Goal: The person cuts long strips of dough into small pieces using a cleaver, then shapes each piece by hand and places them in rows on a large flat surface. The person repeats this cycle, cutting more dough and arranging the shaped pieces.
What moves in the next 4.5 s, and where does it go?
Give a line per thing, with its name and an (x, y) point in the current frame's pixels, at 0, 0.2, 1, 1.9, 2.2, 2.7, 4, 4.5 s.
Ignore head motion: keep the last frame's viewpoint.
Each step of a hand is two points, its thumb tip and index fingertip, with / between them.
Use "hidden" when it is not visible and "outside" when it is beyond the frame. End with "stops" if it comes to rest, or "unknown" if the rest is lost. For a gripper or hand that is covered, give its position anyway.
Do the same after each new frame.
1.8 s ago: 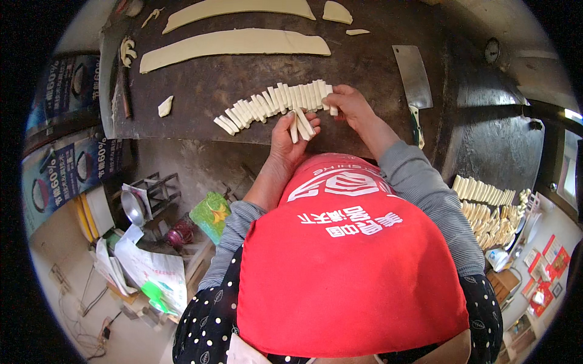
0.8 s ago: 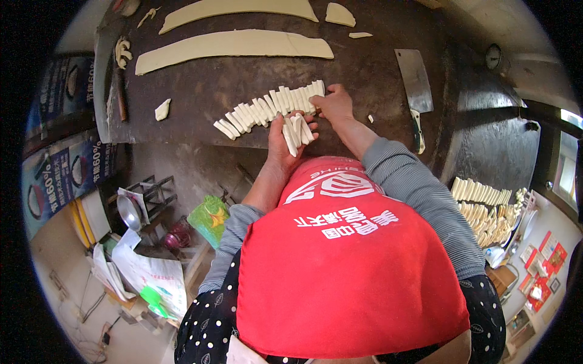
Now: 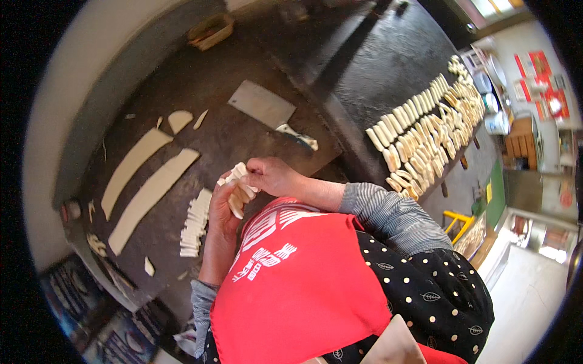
bunch of dough sticks: (238, 187) (269, 168) (321, 161) (322, 166) (320, 165) (316, 165) (315, 160) (314, 160)
dough stick: hidden hidden (341, 146) (363, 110) (355, 113) (359, 117) stops
left hand: (232, 181)/(236, 170) (267, 161)/(268, 153) (329, 152)/(327, 146) (323, 156)/(325, 147) (321, 157)/(322, 148) (317, 155)/(319, 147) stops
right hand: (242, 181)/(250, 178) (283, 162)/(287, 162) (341, 153)/(335, 150) (364, 114)/(366, 110) (357, 121)/(360, 114) (367, 108)/(365, 110) (360, 117)/(365, 116) (365, 117)/(366, 115)

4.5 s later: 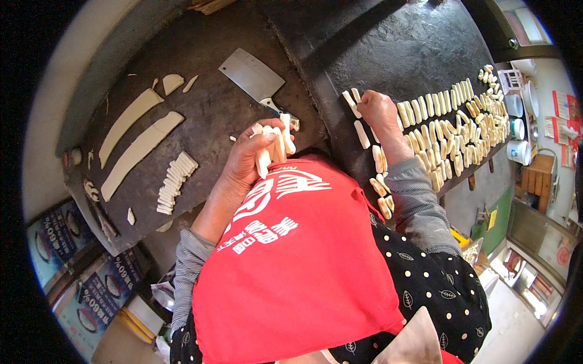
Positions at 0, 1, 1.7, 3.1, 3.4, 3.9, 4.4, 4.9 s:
bunch of dough sticks: (272, 144) (279, 155) (275, 151) (276, 149) (278, 147) (271, 147) stops
dough stick: hidden hidden (287, 142) (378, 94) stops
dough stick: hidden hidden hidden (289, 138) (297, 143) (392, 86) (384, 89) (387, 92)
left hand: (272, 136)/(283, 125) (283, 143)/(293, 135) (274, 133)/(286, 127) (271, 126)/(290, 123) (281, 134)/(288, 128) (274, 133)/(280, 128) (272, 135)/(277, 130) (276, 131)/(284, 123)
right hand: (362, 105)/(364, 104) (369, 91)/(376, 88) (291, 153)/(291, 143) (289, 139)/(289, 139) (297, 136)/(291, 138) (388, 80)/(391, 77) (381, 85)/(383, 79) (307, 136)/(305, 129)

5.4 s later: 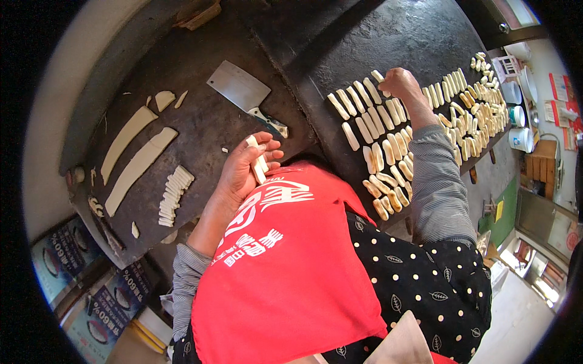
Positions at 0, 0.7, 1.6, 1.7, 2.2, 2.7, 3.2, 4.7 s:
bunch of dough sticks: (257, 159) (262, 159) (275, 163) (273, 161) hidden hidden hidden hidden
dough stick: hidden hidden (286, 154) (294, 156) (386, 76) (383, 77) (387, 83) (387, 83)
dough stick: hidden hidden hidden hidden (266, 155) (266, 154) (313, 125) (394, 76)
left hand: (262, 147)/(268, 136) (262, 145)/(275, 129) (277, 157)/(282, 151) (274, 156)/(278, 150) (264, 149)/(268, 145) (264, 150)/(268, 143) (273, 147)/(275, 130) (214, 183)/(211, 179)
right hand: (384, 87)/(388, 84) (286, 148)/(284, 140) (291, 157)/(289, 157) (303, 155)/(300, 154) (393, 81)/(392, 77) (383, 80)/(384, 73) (318, 133)/(316, 131) (398, 82)/(402, 75)

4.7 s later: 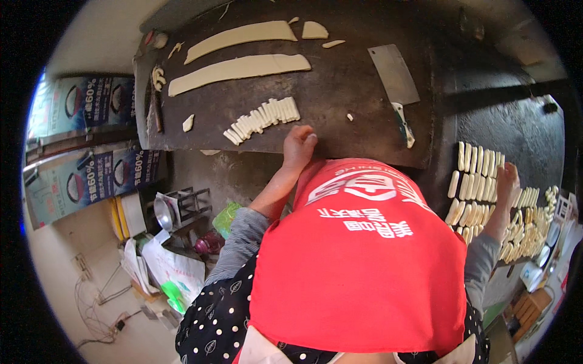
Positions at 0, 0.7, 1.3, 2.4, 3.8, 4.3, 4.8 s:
bunch of dough sticks: (284, 110) (296, 110) (314, 127) (329, 135) (416, 146) (430, 155) (425, 153)
left hand: (314, 136)/(311, 130) (307, 116)/(293, 99) (318, 133)/(318, 111) (322, 125)/(322, 123) (412, 146)/(416, 133) (423, 155)/(428, 141) (416, 147)/(418, 137)
right hand: (499, 167)/(504, 164) (404, 161)/(411, 151) (394, 161)/(400, 153) (337, 129)/(341, 130) (423, 144)/(420, 142) (434, 153)/(429, 151) (435, 151)/(432, 149)

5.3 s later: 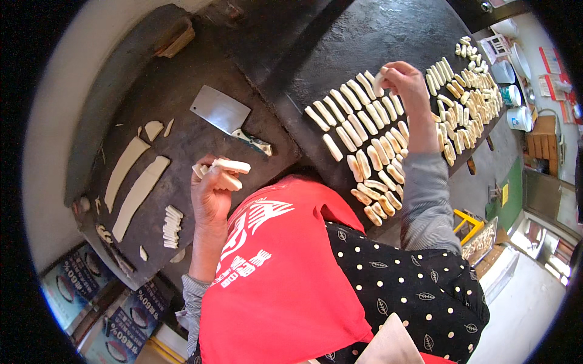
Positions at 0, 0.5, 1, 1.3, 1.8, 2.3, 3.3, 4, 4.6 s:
bunch of dough sticks: (223, 173) (231, 175) (231, 176) (232, 176) (261, 166) (255, 163) (263, 163) (253, 159) (254, 162)
dough stick: hidden hidden hidden hidden (279, 154) (390, 74) stops
dough stick: hidden hidden hidden hidden hidden hidden (273, 165) (285, 144) (400, 71)
left hand: (217, 171)/(213, 161) (226, 175)/(221, 163) (227, 175)/(223, 163) (229, 172)/(225, 161) (267, 156)/(267, 149) (255, 169)/(257, 146) (262, 162)/(263, 150) (251, 156)/(250, 149) (251, 160)/(251, 148)
right hand: (383, 70)/(380, 70) (380, 71)/(383, 68) (386, 77)/(385, 74) (382, 73)/(383, 67) (290, 156)/(290, 152) (390, 70)/(394, 69) (278, 152)/(276, 154) (298, 124)/(291, 127) (393, 60)/(396, 57)

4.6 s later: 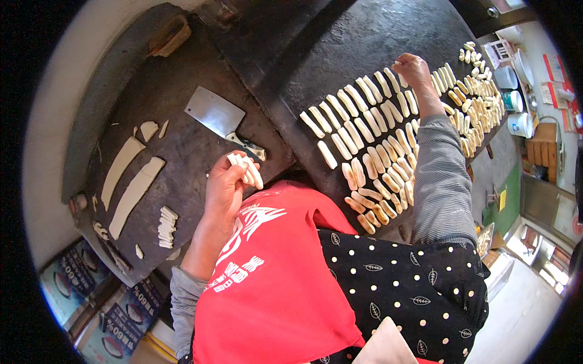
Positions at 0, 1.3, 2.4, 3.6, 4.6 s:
bunch of dough sticks: (247, 169) (261, 169) (246, 164) (251, 166) (264, 174)
dough stick: hidden (265, 173) (383, 75) (407, 70) (404, 73)
left hand: (243, 167)/(244, 155) (252, 158)/(258, 153) (229, 159)/(234, 153) (237, 159)/(239, 153) (264, 172)/(263, 156)
right hand: (394, 64)/(397, 61) (266, 162)/(264, 159) (392, 63)/(391, 63) (409, 73)/(411, 70) (265, 167)/(265, 165)

